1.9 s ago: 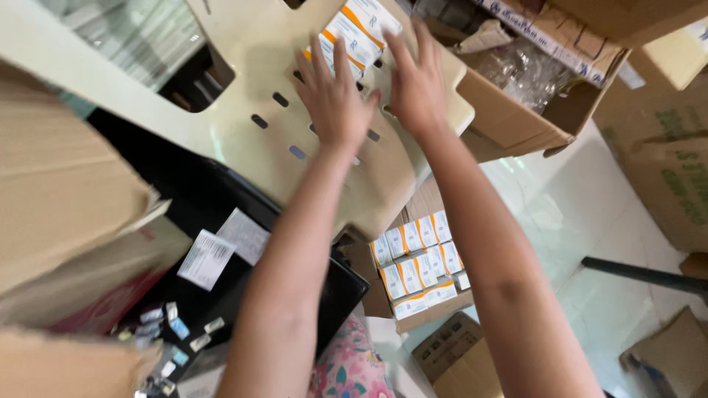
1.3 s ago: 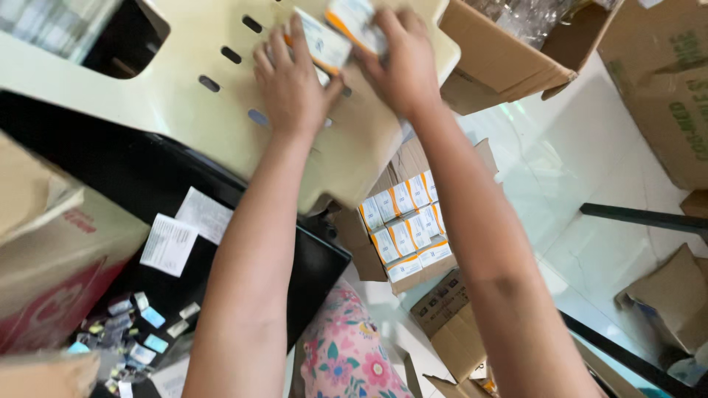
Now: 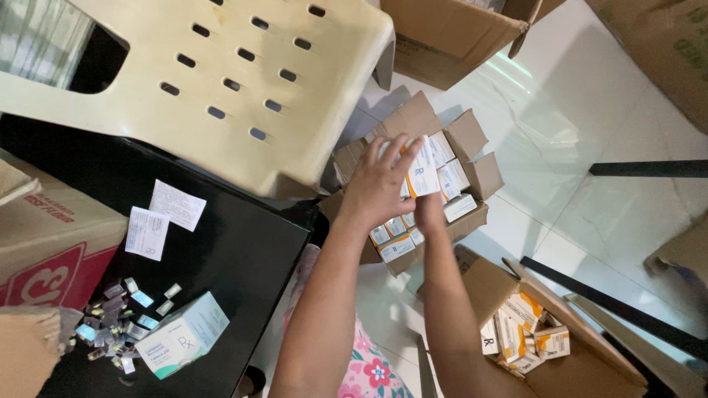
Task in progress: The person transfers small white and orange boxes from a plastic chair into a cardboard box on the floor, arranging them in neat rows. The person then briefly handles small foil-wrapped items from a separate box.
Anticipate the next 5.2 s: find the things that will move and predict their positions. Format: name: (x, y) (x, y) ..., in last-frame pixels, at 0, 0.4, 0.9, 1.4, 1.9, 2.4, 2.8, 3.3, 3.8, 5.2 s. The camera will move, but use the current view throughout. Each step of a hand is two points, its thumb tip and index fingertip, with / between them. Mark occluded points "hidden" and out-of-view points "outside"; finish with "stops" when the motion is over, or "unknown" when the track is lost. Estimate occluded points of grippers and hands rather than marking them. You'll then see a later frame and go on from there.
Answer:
small white and orange boxes: (416, 168) (390, 154) (389, 158) (399, 164) (385, 162) (382, 167) (382, 167) (382, 167) (382, 167) hidden
closed white and teal Rx box: (183, 335) (183, 335) (183, 335) (183, 335) (183, 335) (183, 335) (183, 335) (183, 335) (183, 335) (256, 161)
left hand: (411, 200)/(419, 137) (401, 189)/(403, 123) (402, 188)/(396, 123) (394, 195)/(398, 129) (378, 153)/(356, 112) (382, 152)/(356, 114) (383, 155)/(355, 118) (383, 157)/(356, 120) (385, 162)/(361, 127) outside
right hand: (429, 174)/(417, 160) (390, 185)/(398, 182) (380, 195)/(389, 177) (414, 168)/(417, 156) (369, 192)/(394, 162) (361, 196)/(384, 165) (358, 189)/(386, 158) (350, 190)/(374, 159) (356, 221)/(366, 193) (236, 189)/(246, 157)

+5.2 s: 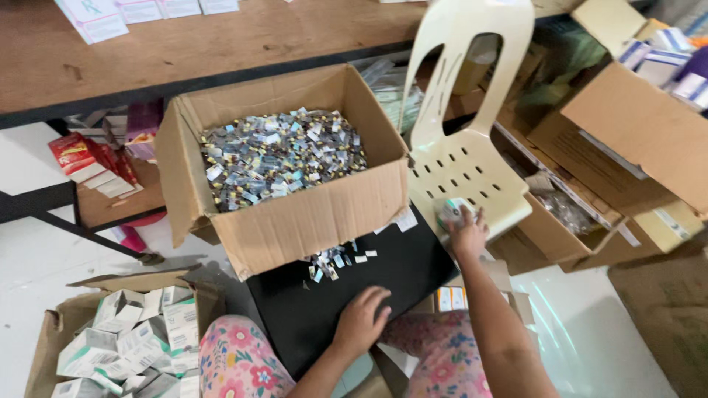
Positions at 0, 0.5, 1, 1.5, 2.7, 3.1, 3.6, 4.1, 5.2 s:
closed white and teal Rx box: (455, 213) (453, 193) (453, 203) stops
open white and teal carton: hidden hidden hidden hidden (241, 332) (352, 293) (317, 298) (307, 305) (291, 280)
left hand: (386, 307)/(385, 292) (367, 299)/(366, 286) (257, 266)/(247, 251) outside (234, 362)/(178, 340) (337, 331)/(327, 280) (305, 323)/(288, 299) (316, 328)/(273, 302) (290, 297)/(265, 279)
right hand: (449, 220)/(465, 206) (438, 204)/(456, 189) (376, 188)/(388, 165) (117, 356)/(116, 348) (243, 358)/(224, 308) (353, 295)/(352, 270) (334, 290)/(334, 287) (318, 302)/(323, 303) (294, 286)/(293, 268)

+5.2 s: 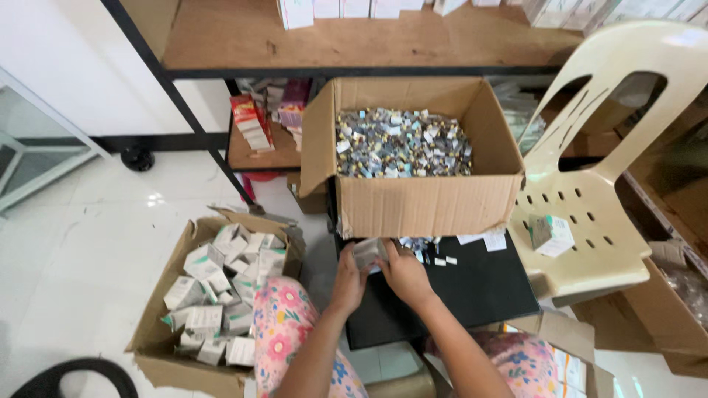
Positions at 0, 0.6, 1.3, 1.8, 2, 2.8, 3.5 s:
handful of small foil-wrapped items: hidden hidden (369, 156) (373, 133) (391, 122) (432, 254) (428, 258)
handful of small foil-wrapped items: hidden hidden (399, 150) (434, 124) (444, 120) (454, 255) (454, 252)
left hand: (369, 268)/(352, 244) (383, 262)/(374, 247) (370, 186)/(382, 164) (382, 145)/(375, 126) (402, 134)/(393, 117) (440, 272)/(439, 250) (443, 267)/(442, 232)
right hand: (380, 258)/(384, 243) (372, 171)/(369, 138) (394, 165)/(394, 140) (416, 132)/(425, 120) (425, 130)/(436, 114) (446, 263)/(457, 250) (442, 247)/(458, 226)

